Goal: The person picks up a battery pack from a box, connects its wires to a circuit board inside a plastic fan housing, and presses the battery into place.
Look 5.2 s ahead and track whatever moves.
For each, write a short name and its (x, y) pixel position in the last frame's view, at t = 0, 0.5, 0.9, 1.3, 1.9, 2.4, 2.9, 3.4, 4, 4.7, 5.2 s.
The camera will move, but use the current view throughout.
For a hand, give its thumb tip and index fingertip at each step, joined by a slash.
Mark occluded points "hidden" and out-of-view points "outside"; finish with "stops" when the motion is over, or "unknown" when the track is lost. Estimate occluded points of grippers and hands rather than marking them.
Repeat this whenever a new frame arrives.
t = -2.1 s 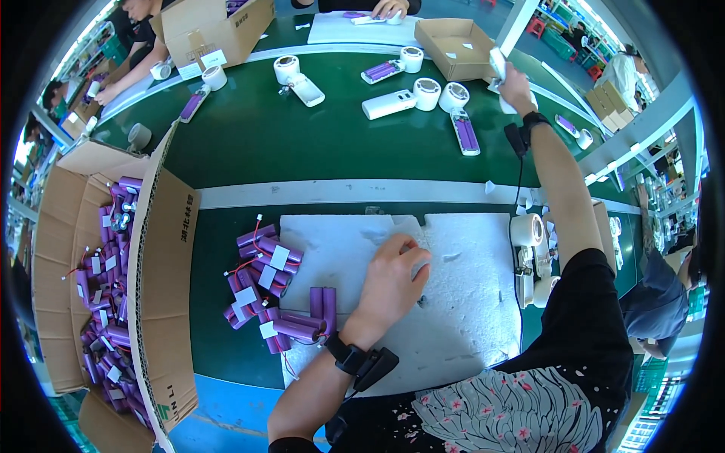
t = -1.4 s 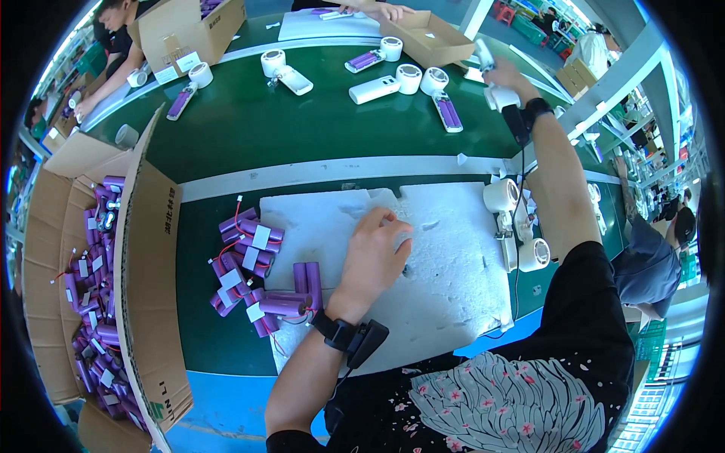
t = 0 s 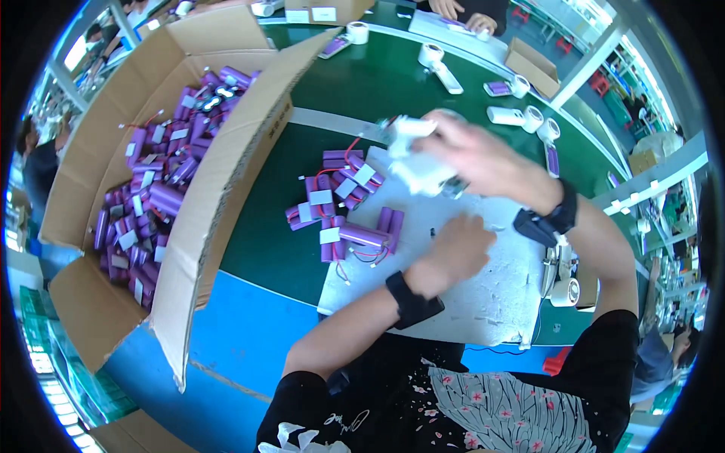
white fan housing with circuit board: (410, 138) (308, 119) (395, 129) (492, 219) (496, 238) (476, 238) (510, 215) (510, 215) (510, 231) (502, 224) (497, 238)
pair of white fan housings: (424, 164) (318, 145) (304, 139) stops
purple battery pack: (362, 236) (370, 232) (387, 229) (390, 198) (461, 230) (443, 223) (512, 251) (501, 236) (498, 253) (498, 252) (505, 250)
left hand: (481, 260)/(488, 247) (394, 263)/(409, 237) (367, 237)/(373, 210) (392, 201)/(372, 165) (453, 190)/(460, 195) (434, 188)/(441, 194) (516, 240)/(523, 211) (479, 248)/(476, 227) (476, 246)/(480, 236) (473, 245)/(483, 238) (478, 238)/(489, 237)
right hand: (452, 158)/(422, 133) (331, 152)/(311, 144) (392, 155)/(377, 127) (481, 226)/(482, 204) (471, 249)/(472, 220) (491, 234)/(495, 197) (485, 251)/(501, 229) (487, 241)/(500, 229) (484, 249)/(496, 241) (492, 247)/(498, 239) (495, 248)/(500, 241)

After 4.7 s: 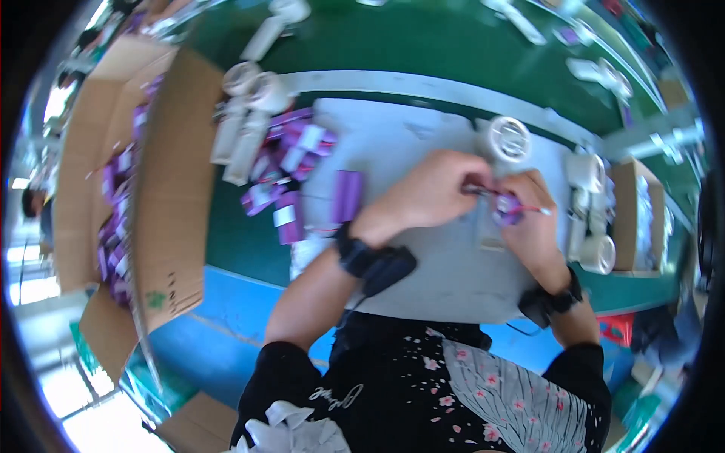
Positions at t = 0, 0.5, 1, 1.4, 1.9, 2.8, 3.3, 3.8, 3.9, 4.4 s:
white fan housing with circuit board: (501, 176) (500, 191) (506, 192) (505, 199) (511, 189) (514, 191) (511, 193) stops
purple battery pack: (506, 208) (520, 201) (536, 184) (547, 205) (538, 212) (516, 222) (514, 204) stops
left hand: (473, 200)/(487, 189) (482, 189)/(497, 186) (495, 191)/(504, 182) (504, 200)/(505, 189) (490, 198)/(489, 193) (476, 202)/(481, 191) (471, 198)/(479, 174) stops
right hand: (500, 199)/(505, 190) (507, 198)/(512, 191) (517, 183)/(522, 178) (540, 182)/(533, 178) (511, 205)/(510, 196) (490, 211)/(490, 200) (491, 212)/(490, 203) (494, 210)/(492, 201) (495, 210)/(493, 201) (497, 206)/(496, 197)

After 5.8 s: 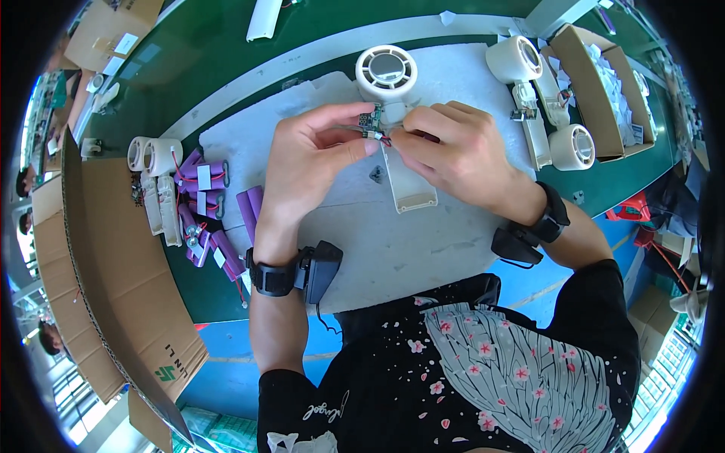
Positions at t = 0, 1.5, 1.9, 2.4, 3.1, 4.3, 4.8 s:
white fan housing with circuit board: (398, 129) (405, 131) (405, 127) (409, 127) (409, 128) (413, 126) (422, 122)
purple battery pack: hidden (450, 133) (448, 127) (456, 117) (465, 131) (473, 112) (488, 145)
left hand: (375, 148)/(374, 109) (384, 138)/(392, 110) (383, 138)/(390, 112) (400, 139)/(394, 104) (400, 147)/(400, 114) (404, 125)/(412, 106) (412, 135)/(429, 115)
right hand: (410, 147)/(405, 140) (410, 134)/(404, 105) (409, 129)/(400, 102) (412, 122)/(407, 101) (421, 130)/(416, 114) (429, 121)/(424, 103) outside

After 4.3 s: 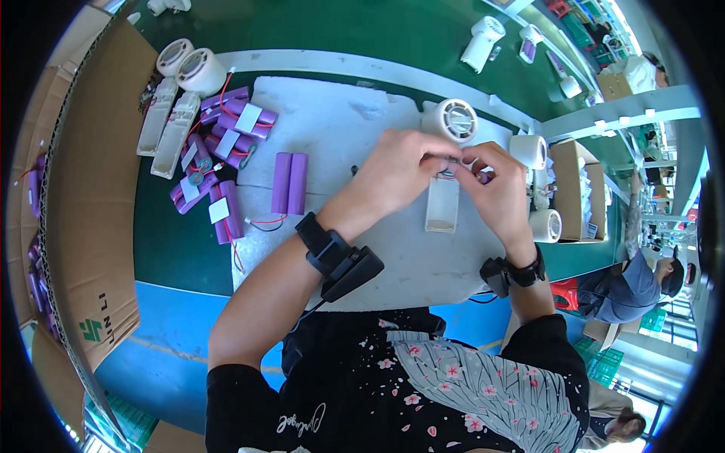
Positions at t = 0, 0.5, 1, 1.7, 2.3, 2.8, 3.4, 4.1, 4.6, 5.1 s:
white fan housing with circuit board: (446, 168) (454, 168) (456, 171) (443, 164) (425, 158) (413, 146) (380, 135) (347, 103) (394, 138) (414, 180)
purple battery pack: (484, 176) (483, 204) (483, 204) (472, 199) (446, 196) (456, 195) (471, 203) (423, 171) (443, 192) (442, 197)
white fan housing: (481, 43) (481, 43) (423, 40) (327, 106) stops
left hand: (443, 164)/(453, 152) (443, 174)/(460, 164) (444, 178)/(460, 166) (434, 167)/(451, 155) (413, 166)/(430, 148) (403, 151)/(419, 132) (371, 142)/(384, 116) (341, 108)/(350, 81) (388, 132)/(405, 104) (418, 141)/(426, 116)
right hand: (458, 169)/(460, 154) (494, 70)/(507, 65) (438, 53)/(447, 43) (480, 205)/(481, 181) (465, 214)/(468, 209) (465, 203)/(466, 201) (504, 177)/(507, 169) (410, 167)/(414, 154) (442, 189)/(428, 169) (473, 224)/(449, 155)

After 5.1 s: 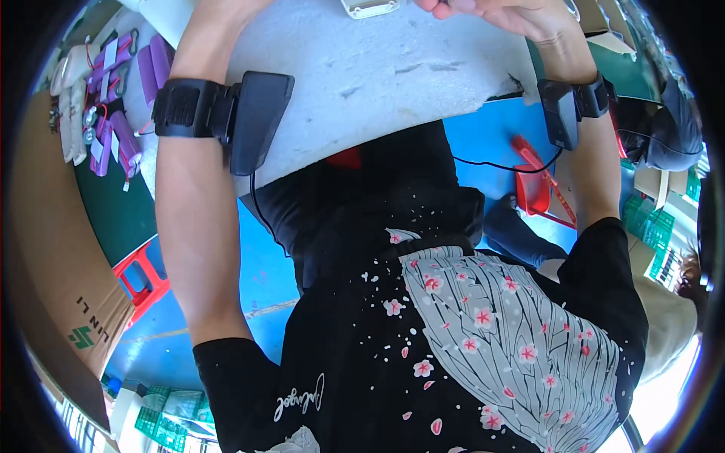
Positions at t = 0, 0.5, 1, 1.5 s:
white fan housing with circuit board: (369, 7) outside outside outside
right hand: (473, 7)/outside (434, 39)/outside (409, 28)/outside (417, 31)/outside

